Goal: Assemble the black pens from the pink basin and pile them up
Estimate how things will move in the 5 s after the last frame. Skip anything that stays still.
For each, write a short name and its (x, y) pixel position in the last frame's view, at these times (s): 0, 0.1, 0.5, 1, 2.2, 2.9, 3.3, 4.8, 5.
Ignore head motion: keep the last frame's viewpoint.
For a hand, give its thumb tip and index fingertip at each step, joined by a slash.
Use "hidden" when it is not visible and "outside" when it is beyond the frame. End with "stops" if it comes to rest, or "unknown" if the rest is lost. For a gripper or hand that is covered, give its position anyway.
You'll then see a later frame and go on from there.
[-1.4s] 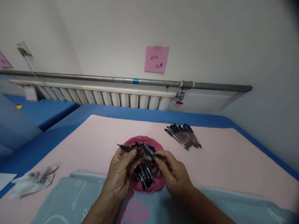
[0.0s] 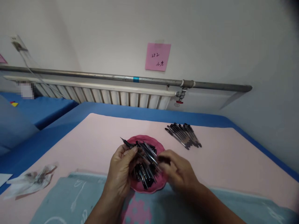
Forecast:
black pen: (139, 154) (130, 151) (114, 148) (104, 147) (109, 139) (111, 140) (112, 141) (126, 150) (125, 150)
left hand: (138, 146)/(135, 147) (134, 144)/(132, 145) (114, 138)/(117, 137) (104, 138)/(107, 137) (109, 132)/(112, 129) (111, 132)/(114, 131) (114, 133)/(115, 133) (133, 145)/(135, 147) (132, 147)/(135, 150)
right hand: (159, 160)/(157, 159) (171, 148)/(167, 149) (173, 150)/(173, 154) (170, 152)/(169, 155) (135, 161)/(133, 163) (135, 151)/(133, 153) (134, 151)/(133, 152) (138, 138)/(138, 136) (138, 142)/(137, 139)

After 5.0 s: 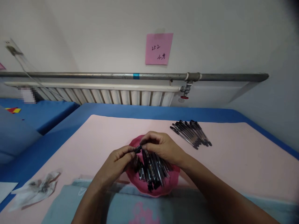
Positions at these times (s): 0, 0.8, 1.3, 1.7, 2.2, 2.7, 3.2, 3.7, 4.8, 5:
black pen: (129, 156) (130, 157) (129, 156) (130, 155) (137, 148) (112, 147) (115, 150) (118, 151) (125, 151) (127, 146)
black pen cap: hidden hidden hidden hidden hidden hidden hidden (139, 136) (130, 134) (124, 131)
left hand: (137, 152)/(139, 155) (134, 153)/(138, 152) (135, 152)/(139, 153) (136, 151)/(140, 156) (138, 146)/(136, 139) (113, 136)/(114, 136) (119, 137)/(118, 140) (124, 141)/(124, 143) (132, 145)/(132, 141) (130, 144)/(128, 138)
right hand: (143, 146)/(142, 143) (140, 141)/(142, 145) (140, 142)/(142, 145) (141, 143)/(142, 145) (137, 155)/(135, 151) (147, 139)/(144, 142) (135, 163)/(132, 164) (143, 140)/(137, 138) (143, 142)/(139, 140) (131, 162)/(128, 160)

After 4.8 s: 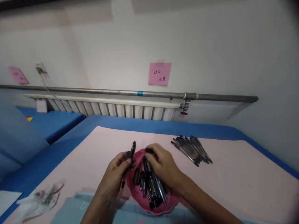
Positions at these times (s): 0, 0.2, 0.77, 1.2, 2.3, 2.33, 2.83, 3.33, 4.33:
black pen: (128, 164) (130, 160) (136, 160) (177, 155) (181, 153) stops
black pen cap: (133, 148) (127, 145) (131, 145) (170, 147) hidden hidden hidden hidden hidden
thin pen refill: hidden hidden hidden hidden hidden hidden (136, 154) (128, 156) hidden
left hand: (134, 158)/(134, 154) (133, 157)/(131, 151) (138, 158)/(139, 152) (124, 151)/(125, 149) (149, 177)/(150, 167) (148, 177)/(149, 166) (142, 162)/(141, 160) (132, 157)/(129, 156) (150, 168)/(152, 165)
right hand: (145, 156)/(141, 154) (133, 175)/(130, 173) (142, 172)/(140, 174) (184, 159)/(184, 164) (157, 180)/(156, 178) (157, 180)/(155, 177) (158, 175)/(152, 169) (158, 181)/(148, 178) (155, 178)/(154, 176)

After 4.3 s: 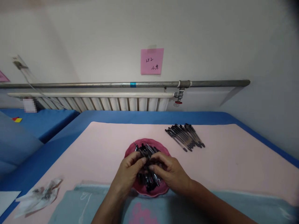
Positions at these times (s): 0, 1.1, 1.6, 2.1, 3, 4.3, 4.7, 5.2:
clear pen barrel: (146, 160) (124, 154) (123, 156) (133, 158) (151, 161) (144, 159) (140, 162) (134, 155)
black rubber pen grip: hidden hidden hidden (160, 146) (156, 154) hidden hidden (130, 141)
left hand: (146, 157)/(148, 153) (124, 143)/(127, 141) (127, 145)/(130, 147) unknown
right hand: (151, 165)/(150, 163) (155, 184)/(150, 185) (152, 178)/(148, 179) (161, 147)/(163, 145) (158, 151)/(160, 150) (147, 157)/(148, 161) (164, 161)/(160, 163) (161, 175)/(162, 179)

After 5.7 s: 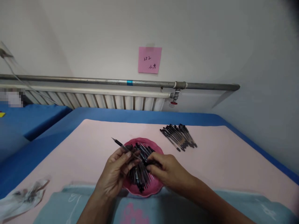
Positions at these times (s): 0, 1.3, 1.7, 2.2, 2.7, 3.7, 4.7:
right hand: (150, 165)/(148, 167) (149, 164)/(147, 164) (148, 163)/(147, 164) (148, 164)/(149, 166) (147, 164)/(145, 164) (147, 165)/(146, 166) (147, 177)/(145, 182)

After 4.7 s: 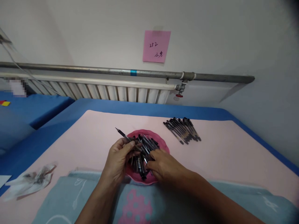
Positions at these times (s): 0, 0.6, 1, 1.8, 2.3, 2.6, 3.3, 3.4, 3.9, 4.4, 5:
clear pen barrel: (132, 142) (133, 143) (134, 148) (144, 154) stops
black rubber pen grip: (121, 133) (127, 131) (135, 137) (151, 148) (151, 150) (151, 152) (151, 151) (151, 149) stops
silver pen tip cone: hidden hidden (161, 140) (160, 142) (160, 143) (159, 147) (157, 146) (156, 143) (157, 141) (156, 143) (156, 143)
left hand: (137, 140)/(134, 141) (137, 141)/(137, 140) (140, 143)/(145, 146) (147, 150)/(145, 161) (149, 151)/(142, 163) (149, 151)/(142, 163) (151, 152)/(145, 161) (151, 150)/(146, 158) (149, 148)/(143, 158) (149, 149)/(145, 158) (151, 148)/(145, 158)
right hand: (150, 167)/(148, 171) (148, 169)/(149, 173) (161, 139)/(160, 137) (163, 141)/(160, 141) (162, 145)/(160, 138) (160, 148)/(158, 141) (158, 145)/(158, 140) (158, 144)/(155, 139) (157, 142)/(156, 142) (156, 144)/(153, 142) (156, 142)/(155, 145)

